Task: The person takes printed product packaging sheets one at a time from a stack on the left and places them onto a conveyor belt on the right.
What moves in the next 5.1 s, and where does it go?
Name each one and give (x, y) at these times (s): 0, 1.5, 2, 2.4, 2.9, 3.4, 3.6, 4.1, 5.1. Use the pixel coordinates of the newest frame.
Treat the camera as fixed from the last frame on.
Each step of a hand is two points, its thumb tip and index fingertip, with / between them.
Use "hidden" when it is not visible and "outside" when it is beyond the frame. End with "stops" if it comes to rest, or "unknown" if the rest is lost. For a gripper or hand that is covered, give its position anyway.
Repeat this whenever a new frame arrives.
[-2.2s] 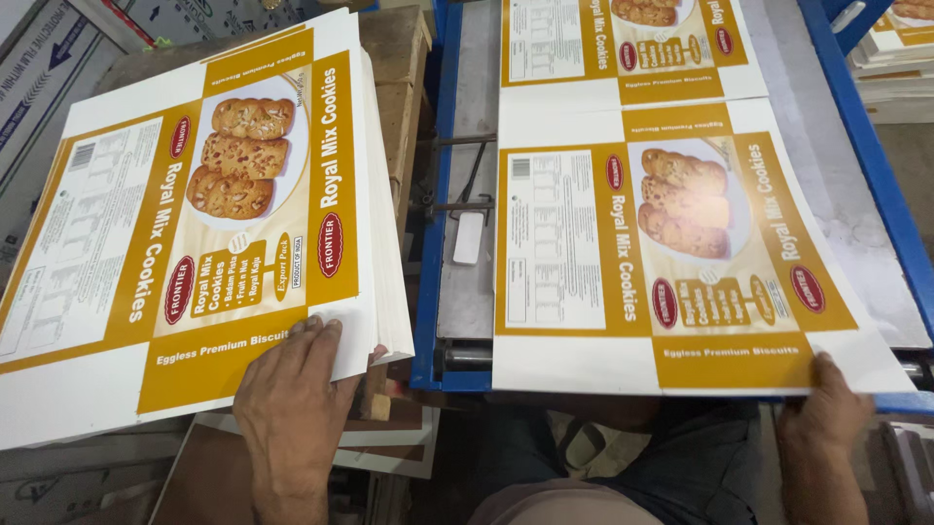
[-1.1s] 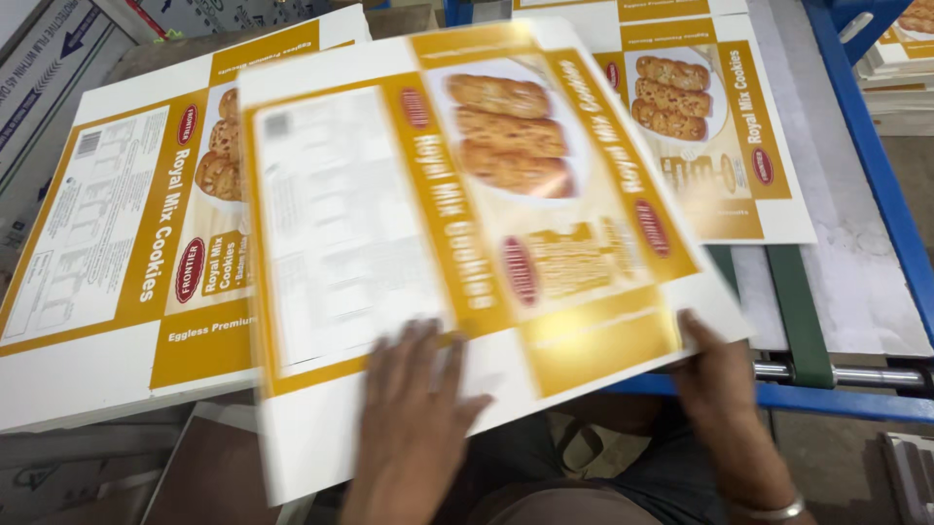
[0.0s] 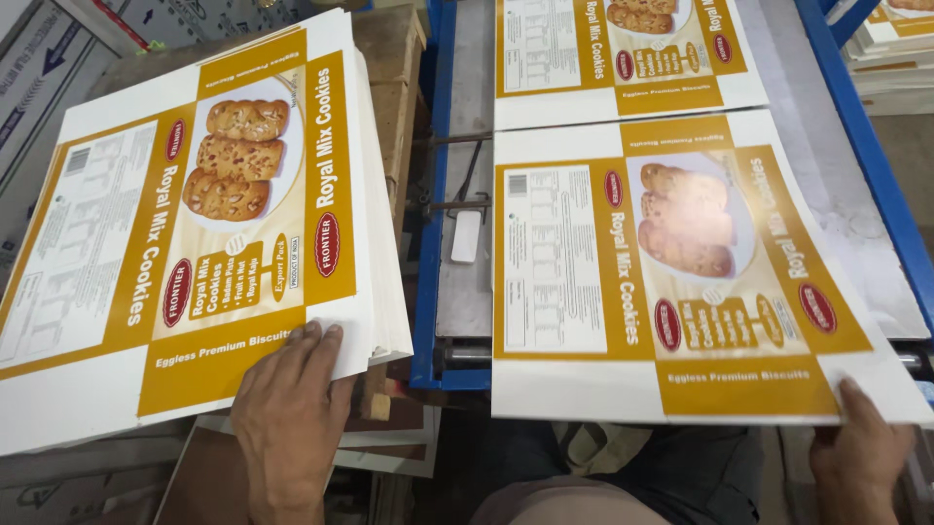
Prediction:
printed cookie packaging sheet: (679, 255) (585, 114) (585, 114) (585, 114) (585, 114) hidden hidden hidden hidden
printed cookie packaging sheet: (182, 226) hidden hidden hidden (697, 176) (678, 111) stops
printed cookie packaging sheet: hidden (180, 256) (180, 256) (180, 256) (180, 256) (241, 164) (347, 194) (589, 209) (669, 208)
left hand: (344, 372)/(332, 330) (396, 422)/(355, 393) (421, 406)/(381, 397) (591, 481)/(548, 462) (352, 358)/(344, 314) (428, 320)/(403, 285) (520, 359)/(501, 320) (376, 367)/(349, 320) (354, 364)/(342, 326)

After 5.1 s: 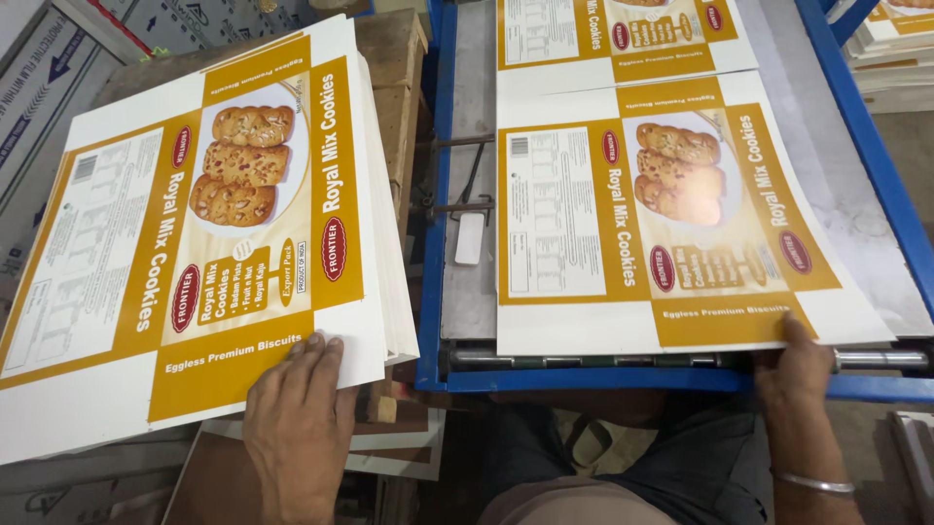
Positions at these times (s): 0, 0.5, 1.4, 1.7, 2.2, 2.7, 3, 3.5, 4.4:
printed cookie packaging sheet: (664, 211) (603, 59) (603, 59) (603, 59) (603, 59) (603, 59) (603, 59) hidden hidden
printed cookie packaging sheet: (190, 241) (199, 255) (668, 229) (675, 290) (676, 232) (652, 155) stops
printed cookie packaging sheet: hidden hidden (185, 248) (185, 248) (185, 248) (173, 241) (313, 257) (599, 227) (680, 244)
left hand: (347, 380)/(334, 342) (324, 367)/(321, 322) (352, 363)/(332, 328) (354, 385)/(331, 339) (350, 384)/(333, 343) (254, 379)/(245, 328) (513, 381)/(495, 332) (379, 374)/(347, 324) (347, 377)/(333, 336)
right hand: (787, 314)/(790, 297) (664, 344)/(638, 327) (854, 336)/(836, 324) (868, 414)/(865, 402) (830, 337)/(839, 322) (685, 349)/(665, 337) (595, 377)/(566, 338) (787, 312)/(809, 290) (840, 369)/(862, 348)

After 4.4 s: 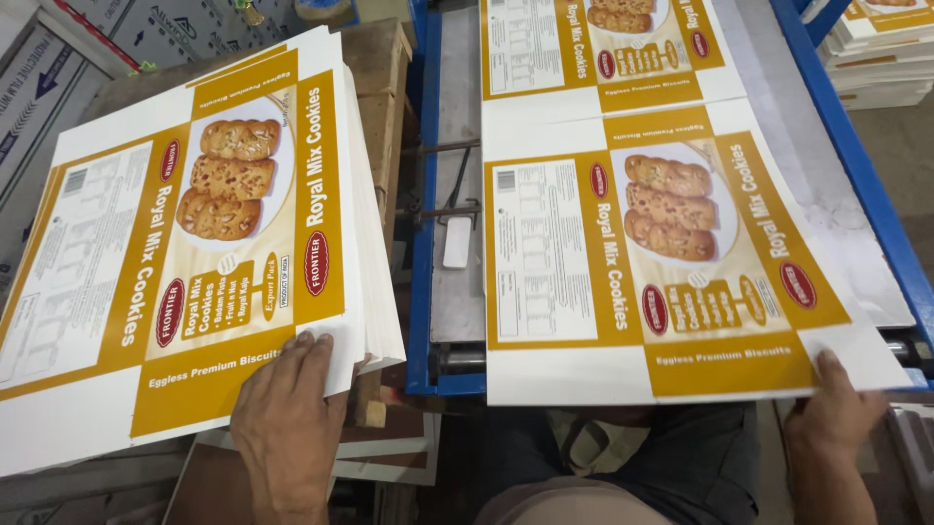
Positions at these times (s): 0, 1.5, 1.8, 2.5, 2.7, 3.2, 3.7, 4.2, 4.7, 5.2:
printed cookie packaging sheet: (664, 241) (590, 55) (590, 55) (590, 55) (590, 55) (590, 55) hidden hidden hidden hidden
printed cookie packaging sheet: (175, 248) (648, 224) (647, 271) (653, 225) (605, 49) stops
printed cookie packaging sheet: hidden (170, 247) (170, 247) (170, 247) (170, 243) (244, 253) (540, 238) (656, 260) (662, 236) (627, 160)
left hand: (337, 380)/(322, 339) (345, 367)/(325, 328) (337, 374)/(327, 341) (348, 398)/(333, 348) (351, 389)/(330, 346) (437, 389)/(426, 339) (395, 401)/(353, 349) (340, 373)/(331, 333) (342, 379)/(328, 340) (266, 384)/(259, 329)
right hand: (821, 358)/(841, 337) (794, 307)/(816, 289) (835, 398)/(854, 376) (803, 341)/(811, 330) (735, 350)/(722, 340) (594, 363)/(566, 342) (750, 302)/(762, 278) (843, 400)/(861, 377) (837, 357)/(857, 335) (751, 341)/(743, 330)

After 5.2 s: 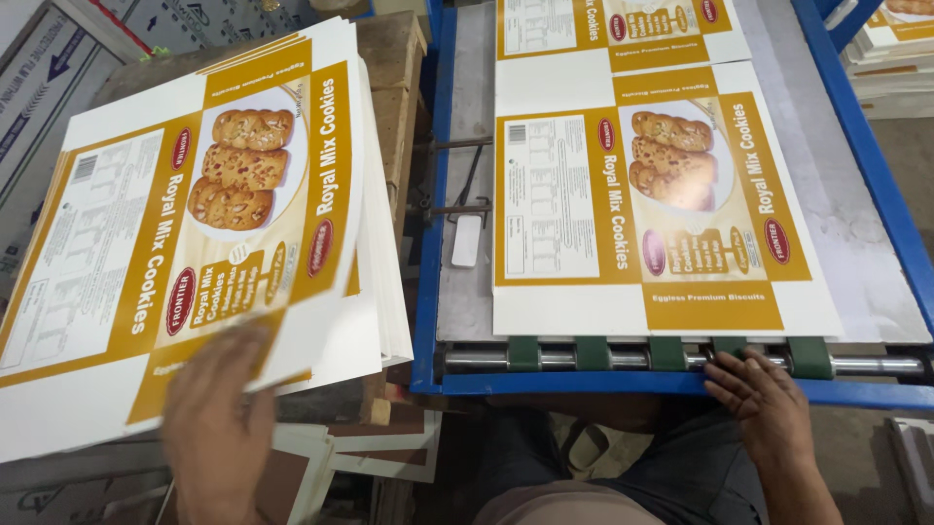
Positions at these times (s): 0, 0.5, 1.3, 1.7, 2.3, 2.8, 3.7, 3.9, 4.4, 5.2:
printed cookie packaging sheet: (190, 233) (230, 245) (659, 241) (660, 286) (607, 55) stops
printed cookie packaging sheet: hidden (184, 241) (184, 241) (184, 241) (194, 234) (306, 258) (674, 255) (670, 294) (664, 228) (601, 46)
printed cookie packaging sheet: hidden hidden hidden hidden hidden (196, 237) (196, 237) (196, 237) (201, 249) (346, 269)
left hand: (274, 382)/(270, 328) (367, 358)/(360, 306) (344, 366)/(333, 342) (342, 382)/(326, 334) (341, 388)/(329, 335) (490, 376)/(477, 331) (348, 376)/(337, 330) (338, 374)/(327, 331) (341, 378)/(332, 337) (550, 400)/(539, 339)
right hand: (757, 362)/(749, 350) (640, 361)/(616, 335) (840, 343)/(867, 330) (838, 430)/(852, 411) (704, 365)/(689, 355) (613, 369)/(585, 342) (868, 380)/(864, 361) (873, 430)/(871, 420) (811, 336)/(823, 319) (593, 363)/(568, 330)

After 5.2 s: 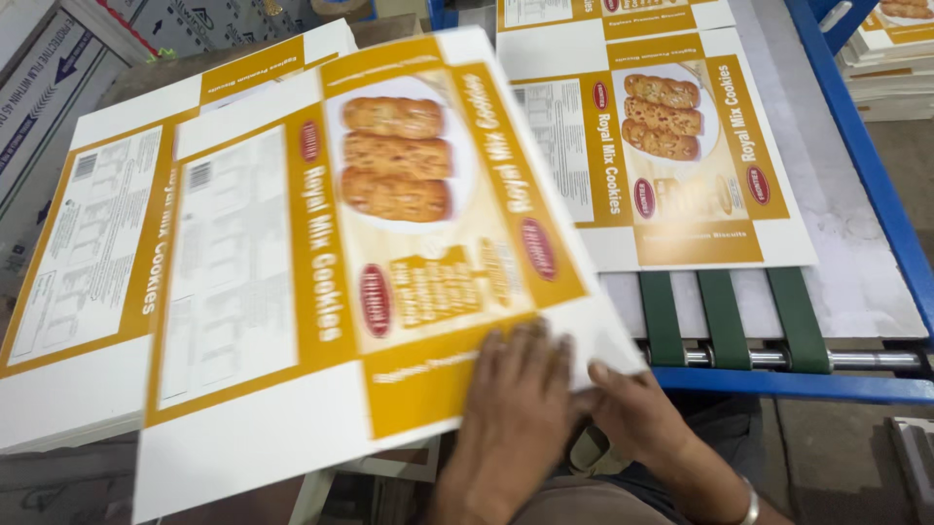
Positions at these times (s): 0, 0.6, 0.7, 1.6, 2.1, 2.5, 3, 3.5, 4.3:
printed cookie packaging sheet: (358, 262) (663, 219) (687, 247) (674, 215) (598, 34) stops
printed cookie packaging sheet: (109, 241) (109, 241) (109, 241) (109, 241) (202, 223) (397, 232) (666, 222) (674, 279) (604, 38)
left hand: (556, 395)/(545, 335) (373, 358)/(331, 313) (366, 359)/(337, 316) (363, 369)/(339, 321) (249, 336)/(244, 293) (580, 409)/(549, 336) (353, 356)/(340, 311) (349, 362)/(340, 321) (261, 352)/(253, 300)
right hand: (598, 359)/(574, 327) (832, 330)/(856, 309) (868, 374)/(890, 350) (794, 348)/(789, 339) (686, 348)/(665, 336) (616, 325)/(605, 301) (835, 327)/(873, 298) (852, 429)/(862, 412) (691, 351)/(671, 341)

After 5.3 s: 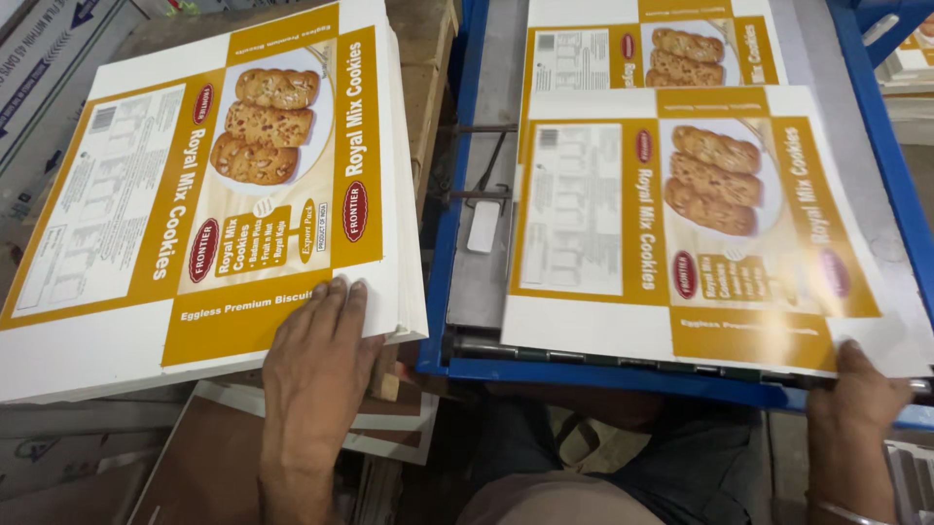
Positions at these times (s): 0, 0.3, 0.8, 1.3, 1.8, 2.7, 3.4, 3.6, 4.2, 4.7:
printed cookie packaging sheet: (686, 219) (698, 269) (707, 260) outside outside outside outside outside outside hidden
printed cookie packaging sheet: (216, 190) (216, 190) (216, 190) (216, 198) (410, 229) (694, 297) (694, 232) (682, 199) stops
printed cookie packaging sheet: hidden hidden hidden hidden (220, 183) (220, 183) (220, 183) (223, 184) (421, 205) (677, 217)
left hand: (375, 337)/(357, 287) (367, 343)/(357, 297) (366, 354)/(354, 309) (309, 350)/(318, 296) (603, 407)/(585, 335) (369, 353)/(364, 303) (377, 352)/(369, 300) (359, 361)/(353, 307) (590, 397)/(574, 329) (360, 335)/(352, 293)
right hand: (845, 345)/(878, 323) (859, 423)/(883, 400) (853, 405)/(873, 387) (754, 367)/(736, 356) (623, 347)/(609, 313) (853, 449)/(867, 432) (798, 365)/(797, 356) (741, 365)/(723, 353) (600, 343)/(587, 316) (813, 319)/(842, 301)

